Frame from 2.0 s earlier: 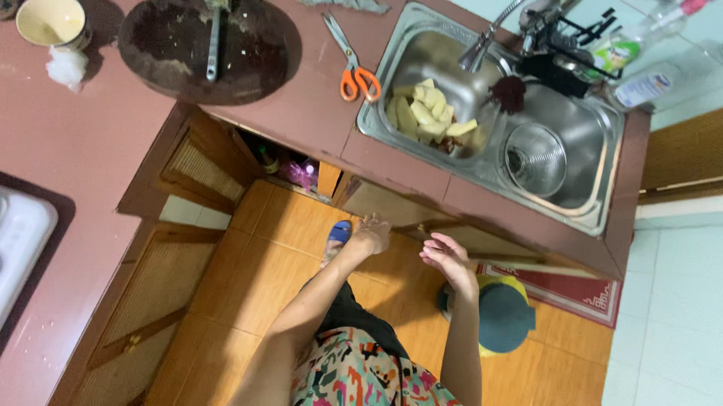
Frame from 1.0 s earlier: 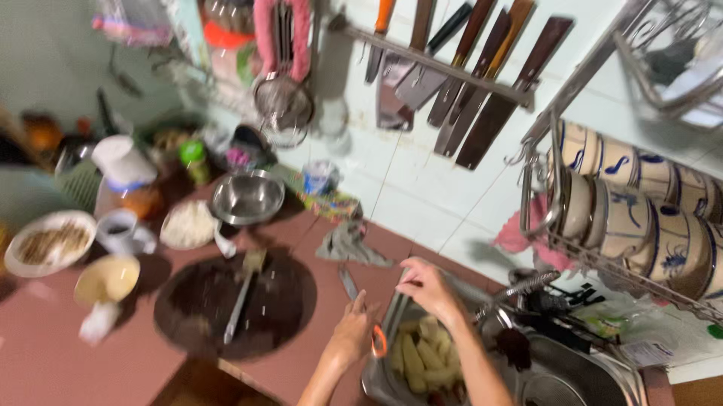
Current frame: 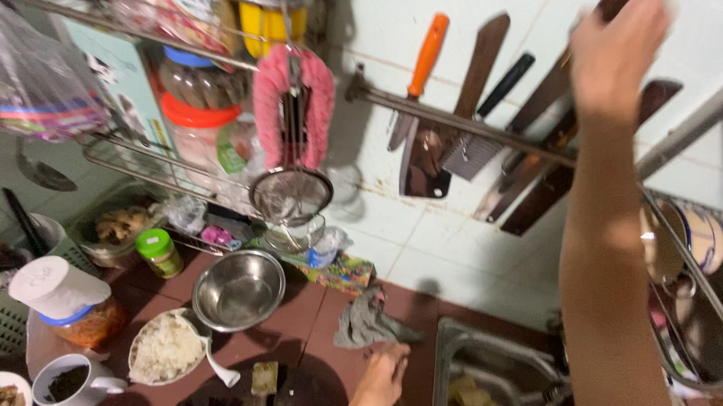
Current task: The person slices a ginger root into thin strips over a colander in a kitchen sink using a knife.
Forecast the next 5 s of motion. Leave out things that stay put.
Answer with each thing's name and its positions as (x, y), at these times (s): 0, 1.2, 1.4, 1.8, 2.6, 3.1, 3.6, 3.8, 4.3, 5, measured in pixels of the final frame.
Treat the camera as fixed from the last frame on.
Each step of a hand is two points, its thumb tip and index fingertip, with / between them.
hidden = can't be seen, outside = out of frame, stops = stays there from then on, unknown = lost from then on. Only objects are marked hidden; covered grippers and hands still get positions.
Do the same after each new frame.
long knife with dark wooden handle: (561, 74) outside outside outside outside outside outside outside outside outside
pale yellow ginger piece: outside outside outside (482, 399) (583, 404) outside outside outside outside outside
left hand: (398, 362)/(405, 354) outside outside outside (592, 402)/(578, 392) outside outside outside outside outside
right hand: (592, 29)/outside outside outside outside outside outside outside outside outside outside

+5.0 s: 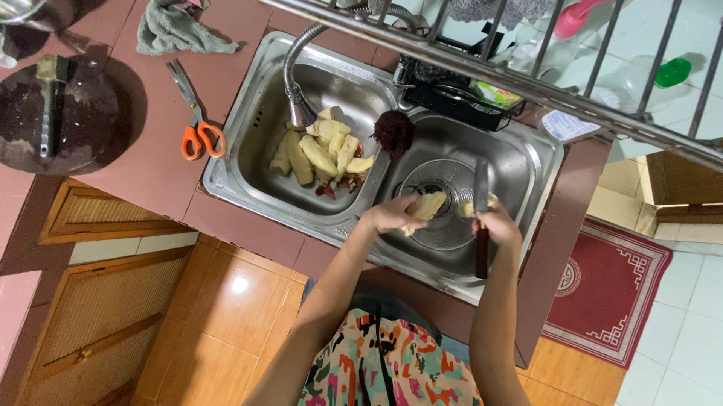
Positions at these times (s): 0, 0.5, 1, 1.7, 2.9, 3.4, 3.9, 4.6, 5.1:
long knife with dark wooden handle: (481, 218) (468, 250) (450, 267) (442, 253) (482, 233) (472, 239) (456, 275) (448, 252) (459, 257)
pale yellow ginger piece: (424, 210) (429, 200) (438, 197) (436, 195) (430, 218) (401, 215) (443, 207) (444, 215) (450, 232)
left hand: (428, 225)/(424, 213) (434, 214)/(435, 194) (436, 211)/(428, 190) (438, 209)/(440, 189) (408, 223)/(415, 225) (402, 219)/(406, 214) (445, 217)/(451, 204) (442, 225)/(449, 219) (443, 238)/(452, 234)
right hand: (475, 215)/(478, 196) (466, 240)/(460, 234) (444, 253)/(454, 220) (438, 250)/(452, 216) (481, 226)/(471, 229) (466, 223)/(463, 227) (450, 262)/(454, 227) (447, 251)/(456, 215) (454, 243)/(451, 222)

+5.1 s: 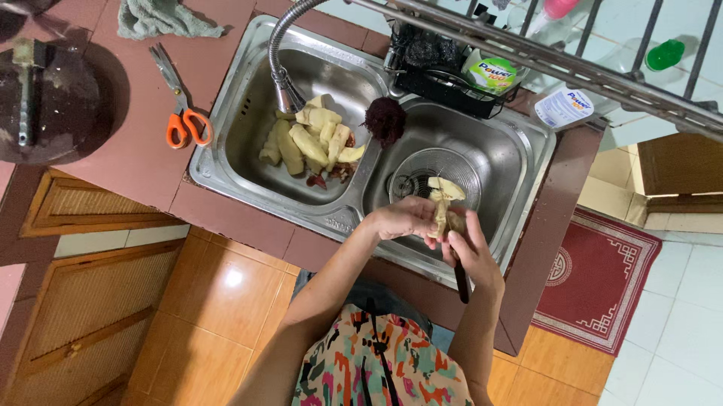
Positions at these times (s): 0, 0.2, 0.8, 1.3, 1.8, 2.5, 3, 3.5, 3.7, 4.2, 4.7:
long knife with dark wooden handle: (453, 246) (470, 237) (483, 231) (440, 259) (424, 254) (458, 236) (457, 210) (471, 226) (456, 253) (442, 267) (444, 256)
pale yellow ginger piece: (442, 219) (438, 219) (413, 210) (420, 207) (407, 193) (450, 215) (437, 203) (424, 210) (429, 215) (437, 210) (437, 214)
left hand: (437, 227)/(445, 223) (429, 231)/(441, 227) (410, 215)/(409, 214) (424, 209)/(421, 197) (401, 189)/(404, 172) (436, 223)/(444, 215) (426, 215)/(427, 205) (431, 222)/(427, 219) (435, 218)/(436, 216) (436, 214)/(442, 216) (434, 220)/(440, 224)
right hand: (447, 232)/(445, 211) (466, 222)/(459, 207) (477, 210)/(472, 204) (447, 236)/(436, 236) (435, 231)/(439, 226) (463, 219)/(456, 223) (453, 201)/(448, 198) (470, 209)/(466, 201) (454, 235)/(450, 222) (440, 261)/(447, 231) (440, 252)/(448, 222)

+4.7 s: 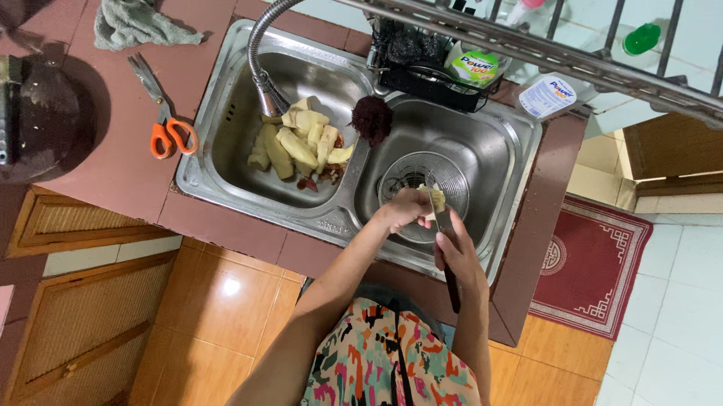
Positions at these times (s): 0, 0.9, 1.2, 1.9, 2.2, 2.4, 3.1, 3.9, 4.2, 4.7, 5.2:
long knife with dark wooden handle: (443, 239) (435, 230) (443, 231) (473, 233) (436, 236) (418, 267) (437, 262) (437, 249) (434, 247) (434, 236) (475, 208)
pale yellow ginger piece: (434, 201) (430, 201) (426, 206) (409, 212) (402, 206) (406, 208) (418, 214) (425, 196) (423, 197) (431, 209) (402, 221)
left hand: (431, 207)/(437, 211) (430, 220)/(433, 221) (419, 226)/(420, 227) (390, 208)/(389, 204) (396, 211)/(396, 201) (403, 216)/(407, 192) (418, 209)/(412, 205) (418, 206)/(424, 208) (415, 205)/(424, 202) (425, 224)/(428, 220) (397, 238)/(404, 232)
right hand: (439, 236)/(445, 206) (432, 228)/(436, 201) (434, 218)/(430, 209) (469, 200)/(464, 192) (441, 218)/(438, 208) (431, 235)/(429, 226) (444, 245)/(437, 233) (431, 251)/(434, 217) (428, 248)/(433, 215) (429, 225)/(431, 204) (473, 188)/(465, 182)

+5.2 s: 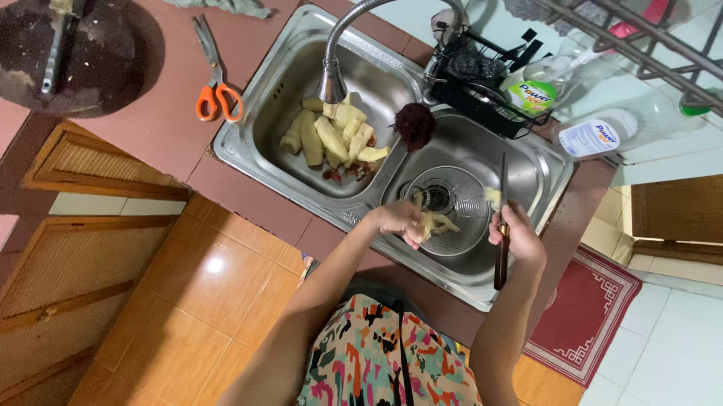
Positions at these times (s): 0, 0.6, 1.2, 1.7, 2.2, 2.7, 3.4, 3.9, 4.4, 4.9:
long knife with dark wooden handle: (502, 223) (455, 261) (462, 259) (485, 233) (496, 238) (482, 233) (481, 239) (480, 265) (476, 266) (478, 249)
pale yellow ginger piece: (427, 223) (444, 207) (451, 211) (456, 219) (448, 205) (444, 218) (444, 218) (444, 218) hidden hidden
thick pale yellow ginger piece: (331, 139) (331, 139) (331, 139) (331, 139) (331, 139) (325, 139) (361, 125) (456, 198) (478, 206) (480, 213)
left hand: (421, 239)/(427, 234) (447, 210)/(450, 206) (448, 219)/(452, 217) (440, 239)/(448, 234) (455, 226)/(448, 224) (371, 156)/(366, 149) (392, 148)/(387, 140) (464, 162)/(468, 180) (470, 172)/(470, 188) (470, 181)/(474, 194)
right hand: (504, 204)/(496, 198) (452, 249)/(461, 217) (459, 250)/(465, 214) (481, 219)/(473, 213) (490, 217)/(489, 216) (470, 212)/(471, 221) (479, 218)/(476, 222) (478, 252)/(485, 219) (476, 264)/(495, 233) (476, 237)/(489, 210)

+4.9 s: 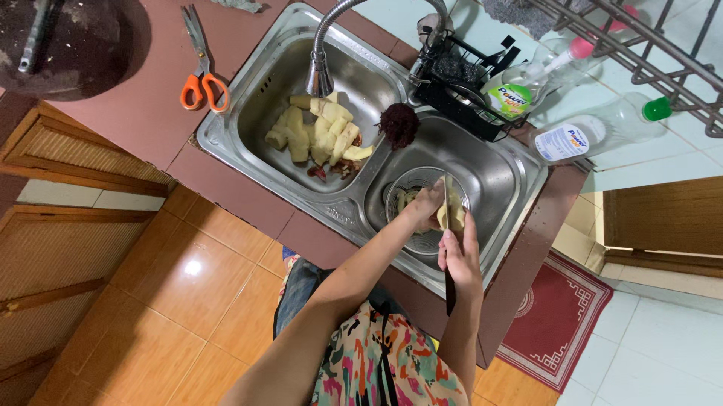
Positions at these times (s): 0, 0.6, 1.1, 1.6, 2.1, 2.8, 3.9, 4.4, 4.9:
long knife with dark wooden handle: (448, 242) (455, 246) (463, 243) (466, 234) (494, 215) (458, 242) (444, 243) (448, 237) (505, 210)
thick pale yellow ginger piece: (451, 205) (453, 204) (459, 225) (439, 215) (428, 204) (411, 196) (437, 196) (434, 217) (429, 216)
left hand: (445, 179)/(448, 192) (450, 191)/(455, 198) (458, 201)/(461, 217) (457, 218)/(463, 215) (417, 227)/(430, 217) (423, 204)/(420, 194) (432, 219)/(439, 195) (436, 233)/(443, 223) (407, 243)/(421, 238)
right hand: (447, 230)/(460, 205) (453, 237)/(462, 207) (466, 229)/(472, 206) (466, 223)/(452, 233) (503, 200)/(488, 205) (454, 224)/(458, 218) (440, 239)/(450, 209) (445, 227)/(444, 212) (508, 198)/(498, 194)

